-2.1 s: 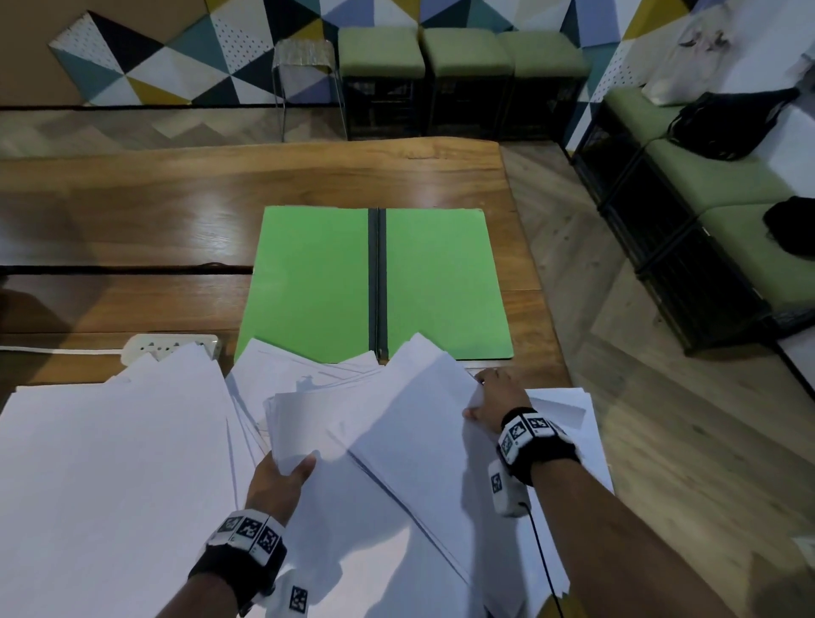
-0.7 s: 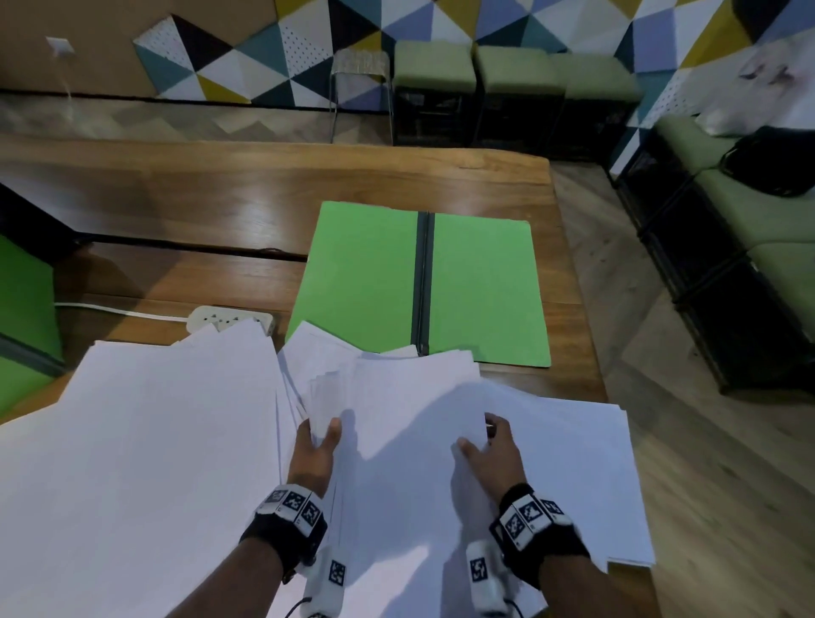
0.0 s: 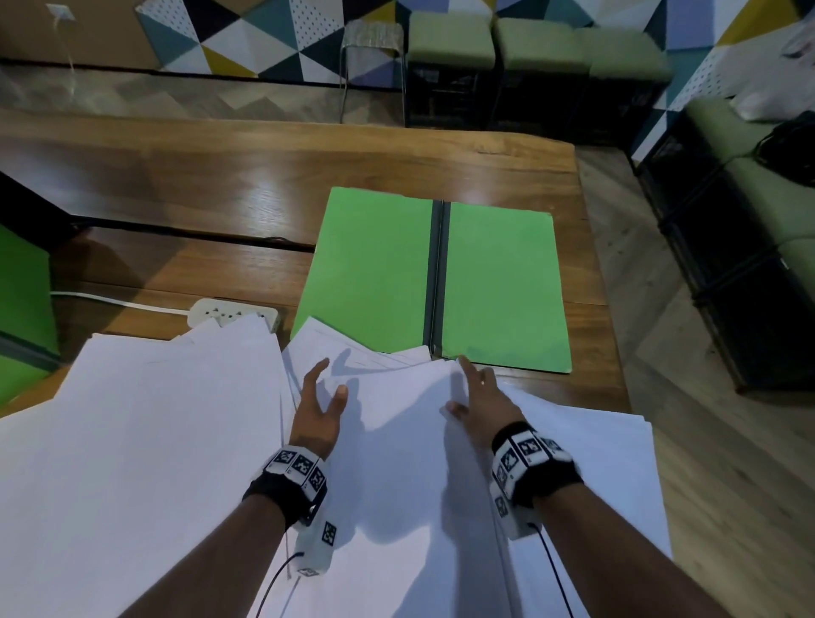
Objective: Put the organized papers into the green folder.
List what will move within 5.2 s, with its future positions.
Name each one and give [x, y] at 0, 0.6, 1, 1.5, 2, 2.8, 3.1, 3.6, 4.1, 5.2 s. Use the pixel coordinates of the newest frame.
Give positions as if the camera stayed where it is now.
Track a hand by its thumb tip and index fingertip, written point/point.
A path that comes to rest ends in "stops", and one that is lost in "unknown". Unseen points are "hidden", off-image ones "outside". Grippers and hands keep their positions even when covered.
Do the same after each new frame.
stack of white papers: [401, 491] [396, 485] [399, 485] [402, 491] [423, 499] [424, 509] [423, 516] [414, 536] [424, 513] [414, 504]
bunch of white sheets: [605, 471] [605, 471] [605, 471] [605, 471] [557, 504] [570, 522] [588, 501] [561, 407] [457, 464] hidden
left hand: [344, 382]/[330, 361] [362, 385]/[346, 363] [364, 385]/[350, 368] [357, 406]/[336, 385] [372, 437]/[359, 418] [367, 441]/[350, 417] [367, 442]/[350, 418] [369, 430]/[345, 421] [363, 439]/[350, 426] [348, 411]/[327, 392]
right hand: [448, 399]/[460, 354] [441, 390]/[458, 373] [448, 374]/[464, 363] [482, 382]/[493, 365] [546, 455]/[554, 407] [573, 468]/[571, 451] [631, 445]/[625, 420] [621, 433]/[625, 410] [517, 495]/[509, 440] [500, 444]/[497, 425]

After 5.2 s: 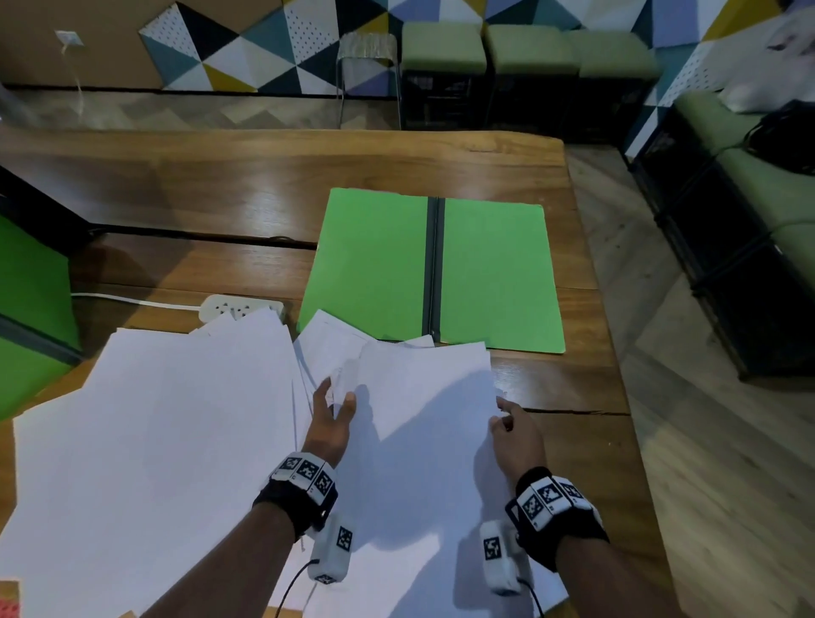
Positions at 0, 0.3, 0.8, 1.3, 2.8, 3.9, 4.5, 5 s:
stack of white papers: [418, 478] [412, 482] [404, 462] [400, 459] [418, 484] [386, 479] [274, 478] [280, 470]
bunch of white sheets: hidden hidden hidden hidden hidden hidden [422, 471] [425, 503]
left hand: [352, 392]/[332, 377] [355, 376]/[339, 352] [359, 365]/[359, 362] [359, 365]/[357, 365] [385, 433]/[377, 426] [345, 464]/[338, 448] [223, 468]/[218, 467] [227, 467]/[220, 464]
right hand: [497, 420]/[495, 403] [481, 438]/[474, 437] [446, 386]/[471, 359] [427, 382]/[432, 362] [460, 414]/[474, 415] [421, 452]/[430, 421] [449, 443]/[464, 422] [375, 466]/[383, 410]

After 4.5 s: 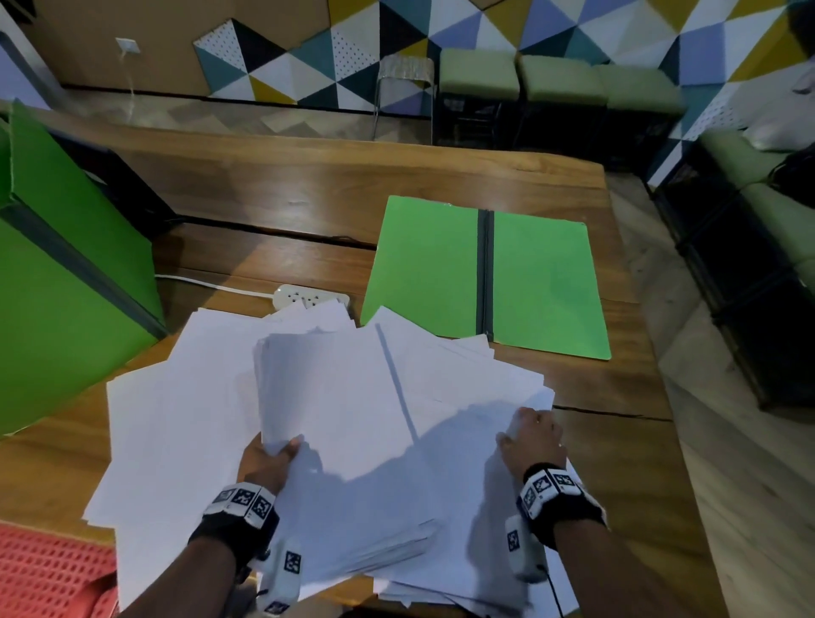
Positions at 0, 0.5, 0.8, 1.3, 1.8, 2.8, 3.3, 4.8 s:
stack of white papers: [346, 452] [348, 447] [345, 449] [343, 449] [343, 451] [340, 443] [327, 437] [344, 453]
bunch of white sheets: [478, 459] [481, 488] [483, 484] [496, 461] [487, 367] hidden hidden hidden
bunch of white sheets: hidden hidden hidden hidden hidden [500, 416] [500, 416] [480, 471]
left hand: [303, 439]/[296, 438] [303, 439]/[294, 437] [303, 441]/[294, 442] [302, 442]/[296, 442] [300, 440]/[292, 440] [301, 424]/[288, 420] [280, 379]/[246, 364] [304, 421]/[282, 408]
right hand: [505, 433]/[518, 416] [436, 449]/[442, 399] [438, 445]/[438, 397] [497, 411]/[486, 370] [551, 356]/[552, 336] [394, 417]/[411, 381] [363, 349]/[365, 311] [489, 423]/[504, 409]

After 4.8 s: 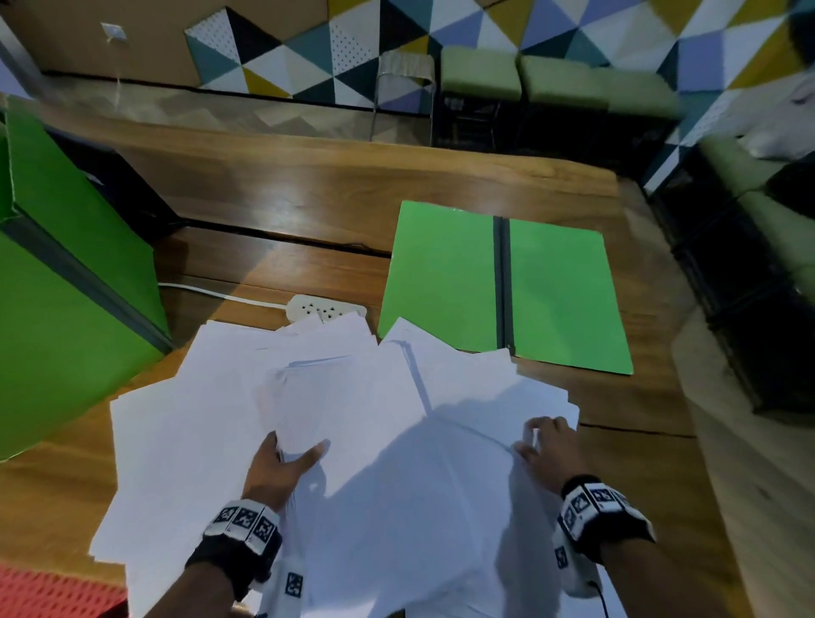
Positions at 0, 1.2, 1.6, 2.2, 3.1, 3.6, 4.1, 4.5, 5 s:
stack of white papers: [369, 478] [353, 484] [333, 487] [335, 486] [339, 486] [330, 500] [348, 487] [349, 469] [335, 472]
bunch of white sheets: [503, 491] [508, 492] [492, 488] [489, 477] [538, 396] [456, 404] [369, 433] hidden hidden
left hand: [328, 446]/[301, 429] [311, 468]/[285, 444] [282, 471]/[263, 442] [283, 468]/[258, 439] [287, 469]/[260, 448] [297, 456]/[269, 447] [278, 464]/[251, 446] [265, 469]/[254, 446] [279, 474]/[268, 450]
right hand: [517, 443]/[530, 428] [562, 497]/[566, 496] [509, 481]/[553, 486] [510, 472]/[555, 475] [608, 358]/[613, 343] [521, 348]/[522, 319] [399, 403]/[413, 386] [408, 391]/[416, 372] [382, 432]/[408, 392]

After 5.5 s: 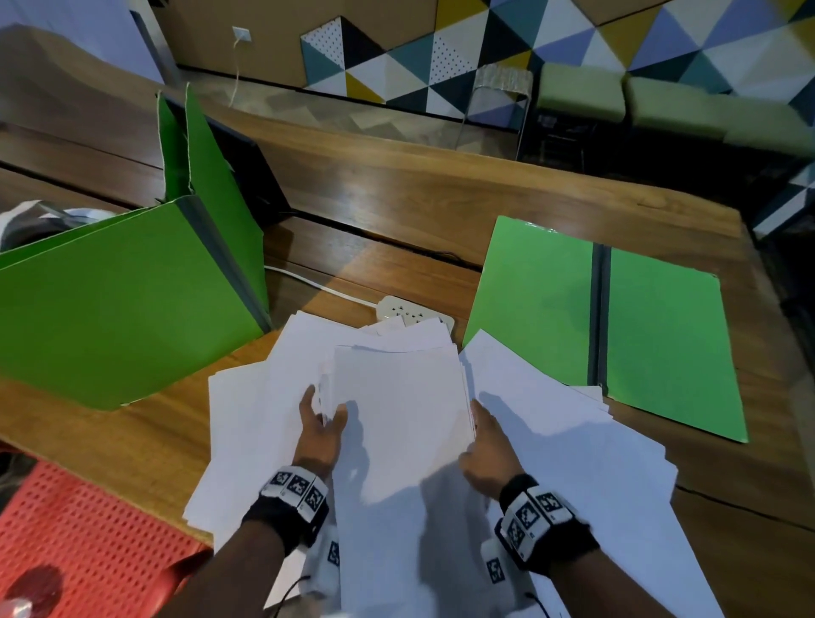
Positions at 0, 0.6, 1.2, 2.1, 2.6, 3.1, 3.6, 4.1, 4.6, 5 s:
stack of white papers: [404, 471] [404, 458] [402, 467] [416, 499] [409, 504] stops
bunch of white sheets: [592, 484] [592, 484] [592, 484] [556, 462] [556, 448] [604, 559] [588, 562] [596, 559] [700, 461] [635, 424]
left hand: [343, 402]/[315, 385] [346, 361]/[340, 339] [355, 404]/[317, 385] [380, 459]/[348, 441] [373, 472]/[351, 455] [375, 475]/[351, 454] [368, 461]/[351, 461] [367, 454]/[341, 450] [371, 456]/[347, 455] [369, 458]/[347, 455]
right hand: [467, 450]/[474, 400] [451, 389]/[457, 342] [447, 422]/[466, 392] [557, 462]/[601, 467] [598, 466]/[604, 456] [657, 534]/[683, 510] [619, 525]/[673, 514] [646, 527]/[649, 515] [778, 447]/[780, 450] [688, 417]/[688, 422]

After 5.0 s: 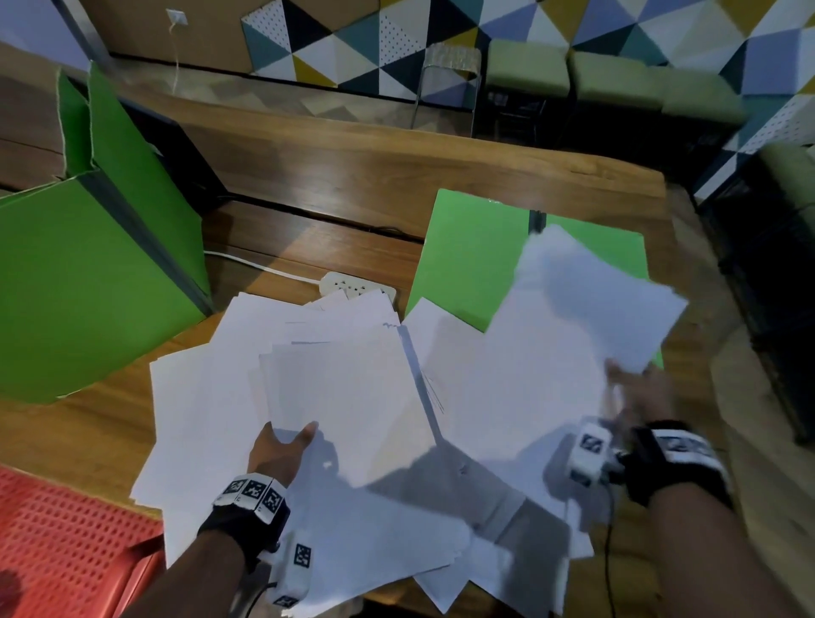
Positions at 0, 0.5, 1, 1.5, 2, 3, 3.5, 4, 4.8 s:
stack of white papers: [359, 465] [335, 466] [347, 462] [359, 462] [354, 457] [361, 459] [362, 458] [347, 475] [355, 427]
bunch of white sheets: [560, 370] [430, 429] [463, 423] [551, 427] [527, 436] [557, 399] [491, 318] [378, 415] hidden
left hand: [315, 424]/[295, 425] [316, 423]/[291, 424] [317, 423]/[294, 426] [314, 423]/[299, 426] [316, 426]/[299, 424] [319, 427]/[289, 421] [321, 423]/[301, 425] [299, 411]/[294, 420] [307, 360]/[260, 338]
right hand: [600, 357]/[602, 361] [480, 393]/[519, 396] [523, 403]/[537, 403] [597, 406]/[606, 400] [575, 437]/[601, 444] [590, 392]/[615, 382] [552, 332]/[561, 290] [417, 389]/[420, 355] [386, 345]/[412, 295]

